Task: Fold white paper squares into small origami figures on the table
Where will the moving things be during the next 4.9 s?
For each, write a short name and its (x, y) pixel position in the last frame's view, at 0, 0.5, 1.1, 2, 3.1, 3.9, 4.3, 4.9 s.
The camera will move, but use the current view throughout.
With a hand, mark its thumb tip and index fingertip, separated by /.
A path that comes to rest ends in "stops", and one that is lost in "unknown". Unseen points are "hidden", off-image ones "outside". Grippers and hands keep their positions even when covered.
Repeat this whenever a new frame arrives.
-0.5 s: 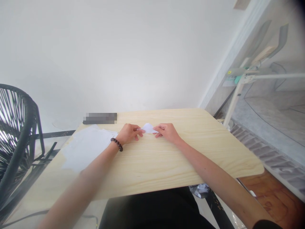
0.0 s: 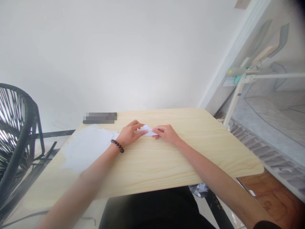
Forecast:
folded white paper triangle: (148, 131) (150, 130) (149, 130) (145, 125) (147, 129) stops
right hand: (155, 131)/(152, 133) (156, 128)/(155, 131) (157, 129)/(156, 132) (159, 125)/(156, 125) (155, 130)/(154, 131) (154, 132)/(153, 133) (155, 130)/(153, 130) (155, 130)/(153, 127)

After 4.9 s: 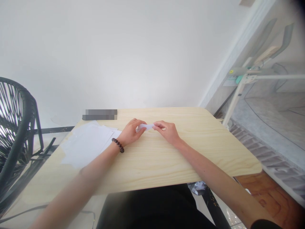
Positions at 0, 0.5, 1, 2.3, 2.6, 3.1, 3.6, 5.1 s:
folded white paper triangle: (146, 127) (142, 134) (142, 136) (142, 139) stops
left hand: (146, 128)/(147, 126) (148, 129)/(149, 131) (148, 130)/(150, 132) (149, 132)/(149, 134) stops
right hand: (155, 128)/(153, 124) (155, 130)/(150, 125) (154, 131)/(149, 130) (154, 132)/(152, 131) (153, 134)/(152, 138) stops

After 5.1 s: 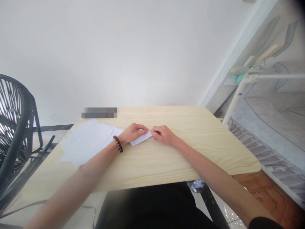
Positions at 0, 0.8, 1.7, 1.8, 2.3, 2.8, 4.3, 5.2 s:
folded white paper triangle: (142, 137) (149, 124) (154, 125) (154, 126) stops
left hand: (148, 131)/(149, 133) (148, 130)/(148, 124) (146, 126)/(148, 127) (146, 126)/(148, 127) (148, 127)/(148, 128) (147, 127)/(150, 125) (148, 127)/(147, 126) (148, 130)/(148, 124)
right hand: (153, 133)/(153, 138) (160, 125)/(159, 128) (157, 128)/(155, 124) (158, 128)/(155, 126) (155, 129)/(151, 128) stops

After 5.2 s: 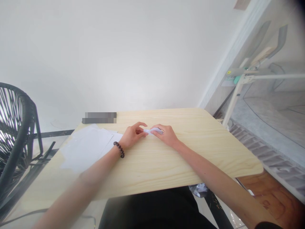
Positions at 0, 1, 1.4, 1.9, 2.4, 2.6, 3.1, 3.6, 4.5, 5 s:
left hand: (148, 134)/(147, 127) (145, 129)/(144, 130) (145, 129)/(144, 131) (146, 129)/(145, 130) (147, 130)/(143, 131) (144, 128)/(143, 131) (146, 133)/(145, 132) (146, 130)/(145, 133) (147, 133)/(147, 136) (146, 131)/(146, 138)
right hand: (153, 132)/(151, 130) (155, 129)/(153, 127) (157, 126)/(154, 130) (158, 126)/(155, 131) (159, 125)/(155, 127) (159, 125)/(155, 127) (158, 126)/(154, 128) (158, 126)/(155, 128) (158, 125)/(156, 131) (158, 126)/(157, 133)

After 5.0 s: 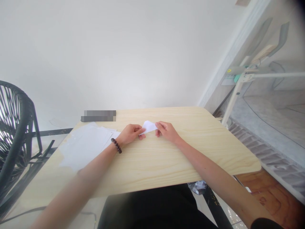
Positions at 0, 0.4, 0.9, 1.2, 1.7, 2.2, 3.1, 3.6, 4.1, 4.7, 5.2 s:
folded white paper triangle: (149, 127) (149, 128) (146, 132) (144, 136) (145, 135) (149, 126) (146, 131) (144, 134) (143, 133) (142, 136) (148, 125)
right hand: (157, 125)/(157, 132) (157, 125)/(156, 132) (153, 130)/(153, 135) (152, 133)/(152, 137) (152, 132)/(152, 136) (157, 125)/(156, 130) (155, 130)/(153, 134) (153, 132)/(152, 135) (153, 132)/(155, 139) (152, 134)/(153, 139) (157, 124)/(157, 132)

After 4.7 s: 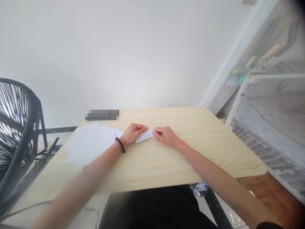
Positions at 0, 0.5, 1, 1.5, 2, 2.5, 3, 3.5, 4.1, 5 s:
folded white paper triangle: (145, 135) (151, 125) (151, 128) (146, 134) (150, 130) (151, 128) (151, 129) (153, 129) (156, 132) (156, 133)
left hand: (148, 129)/(148, 134) (148, 128)/(151, 133) (149, 130)/(151, 133) (149, 131)/(150, 132) (148, 126)/(149, 130) (148, 127)/(148, 126) (148, 127)/(149, 125) (148, 127)/(151, 126) (150, 131)/(150, 130) (150, 131)/(151, 130)
right hand: (155, 133)/(156, 138) (160, 125)/(160, 132) (158, 127)/(156, 131) (155, 131)/(156, 136) (159, 127)/(159, 129) (157, 131)/(155, 131) (157, 131)/(155, 131) (158, 129)/(157, 131) (158, 133)/(156, 133) (157, 134)/(159, 137)

